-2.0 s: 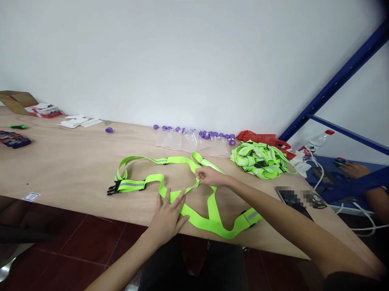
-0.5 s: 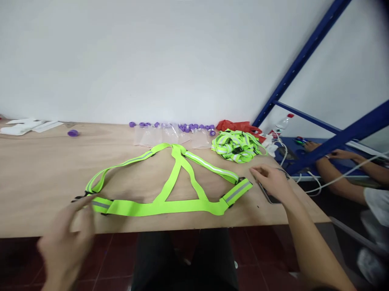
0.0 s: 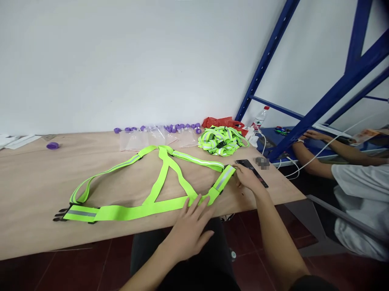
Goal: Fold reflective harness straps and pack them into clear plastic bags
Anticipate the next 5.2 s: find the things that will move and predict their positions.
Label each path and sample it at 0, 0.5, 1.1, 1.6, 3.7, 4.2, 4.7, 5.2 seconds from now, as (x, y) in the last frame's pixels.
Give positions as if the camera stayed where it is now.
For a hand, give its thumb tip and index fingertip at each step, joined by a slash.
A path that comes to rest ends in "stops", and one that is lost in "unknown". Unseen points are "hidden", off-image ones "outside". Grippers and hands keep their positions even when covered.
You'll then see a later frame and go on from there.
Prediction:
left hand: (210, 230)/(218, 208) (193, 226)/(195, 203) (226, 213)/(219, 189) (227, 212)/(220, 190) unknown
right hand: (233, 169)/(230, 166) (232, 165)/(233, 166) (243, 162)/(249, 164) (223, 175)/(217, 168) (205, 196)/(201, 189) (206, 197)/(202, 189) (206, 196)/(201, 189) (207, 193)/(203, 184)

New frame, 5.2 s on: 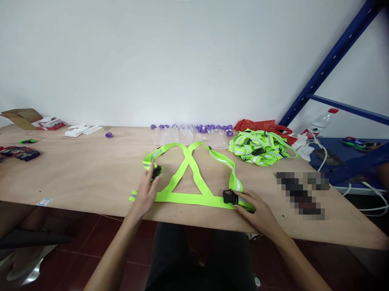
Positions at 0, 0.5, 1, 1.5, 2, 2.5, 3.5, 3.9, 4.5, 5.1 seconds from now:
neon green reflective harness: (188, 178) (196, 183) (197, 182) (197, 182) (197, 181) (196, 185) (196, 180) (198, 182) (201, 187) (200, 191)
left hand: (158, 177)/(153, 162) (200, 208)/(202, 189) (200, 206)/(202, 189) (201, 207)/(202, 189) (194, 202)/(194, 180) (153, 205)/(156, 188) (168, 203)/(174, 194) (157, 201)/(164, 191) (148, 204)/(155, 196) (159, 214)/(167, 205)
right hand: (236, 203)/(233, 193) (229, 206)/(222, 193) (227, 206)/(221, 192) (223, 205)/(217, 192) (229, 207)/(227, 184) (251, 215)/(247, 197) (252, 205)/(245, 191) (263, 209)/(253, 194) (268, 212)/(260, 199) (258, 219)/(249, 204)

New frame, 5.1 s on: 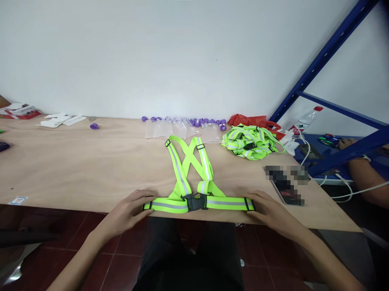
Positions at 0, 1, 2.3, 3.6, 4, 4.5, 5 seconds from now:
left hand: (150, 209)/(159, 199) (159, 213)/(169, 196) (202, 230)/(210, 207) (171, 208)/(178, 192) (149, 212)/(151, 197) stops
right hand: (247, 209)/(239, 196) (247, 202)/(242, 192) (191, 140)/(191, 136) (190, 138)/(186, 131) (179, 221)/(174, 207) (184, 215)/(182, 203) (190, 213)/(182, 210)

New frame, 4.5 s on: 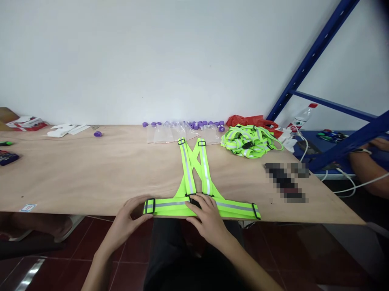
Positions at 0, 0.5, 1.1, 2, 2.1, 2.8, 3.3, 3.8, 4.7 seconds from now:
neon green reflective harness: (197, 188) (196, 189) (198, 185) (200, 185) (200, 184) (195, 178) (196, 177) (195, 176) (194, 175)
left hand: (151, 212)/(151, 197) (151, 215)/(152, 198) (178, 198)/(175, 183) (217, 213)/(223, 200) (215, 212)/(223, 202) (216, 224)/(215, 205) (211, 223)/(212, 209) (212, 222)/(210, 207) (189, 210)/(195, 199)
right hand: (187, 215)/(184, 203) (193, 212)/(185, 209) (194, 223)/(184, 209) (254, 220)/(249, 205) (254, 219)/(250, 205) (197, 206)/(194, 188) (184, 211)/(178, 199) (186, 201)/(180, 189) (191, 205)/(183, 189)

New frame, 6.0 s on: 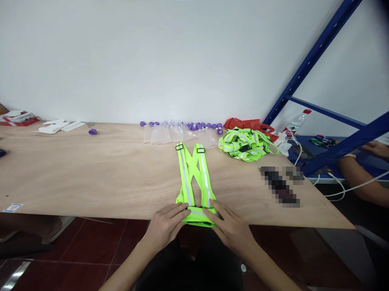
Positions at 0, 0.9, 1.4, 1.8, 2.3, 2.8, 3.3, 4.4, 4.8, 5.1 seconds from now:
neon green reflective harness: (195, 189) (196, 181) (198, 188) (198, 185) (197, 182) (200, 187) (198, 193) (197, 181) (199, 193) (201, 206)
left hand: (185, 219)/(191, 212) (186, 190)/(190, 190) (194, 224)/(195, 202) (192, 203)/(195, 203) (192, 185)/(192, 184) (194, 197)/(197, 186) (189, 225)/(196, 197) (193, 178)/(191, 174) (198, 211)/(195, 191) (194, 221)/(193, 209)
right hand: (213, 221)/(201, 211) (207, 193)/(203, 187) (208, 221)/(204, 203) (211, 206)/(206, 202) (208, 186)/(208, 182) (207, 206)/(204, 192) (207, 213)/(204, 198) (203, 180)/(206, 174) (206, 212)/(206, 193) (215, 220)/(210, 208)

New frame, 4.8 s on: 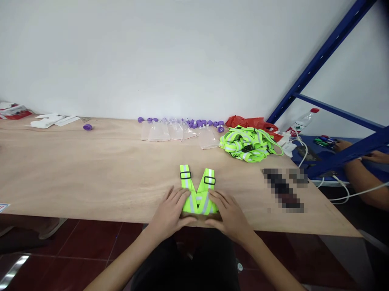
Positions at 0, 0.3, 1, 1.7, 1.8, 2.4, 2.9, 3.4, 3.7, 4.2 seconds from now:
neon green reflective harness: (198, 196) (200, 210) (201, 193) (203, 191) (204, 190) (202, 194) (197, 196) (197, 196) (196, 196) (199, 194)
left hand: (197, 215)/(194, 193) (192, 227)/(192, 213) (192, 184)/(185, 176) (198, 185)/(197, 179) (198, 185)/(197, 180) (194, 189)/(199, 183) (194, 186)/(192, 182) (193, 189)/(190, 189) (193, 189)/(191, 190) (195, 189)/(195, 189)
right hand: (205, 216)/(205, 196) (215, 225)/(209, 212) (211, 187)/(212, 181) (208, 182)/(210, 180) (207, 182)/(210, 177) (203, 186)/(203, 178) (202, 188)/(202, 179) stops

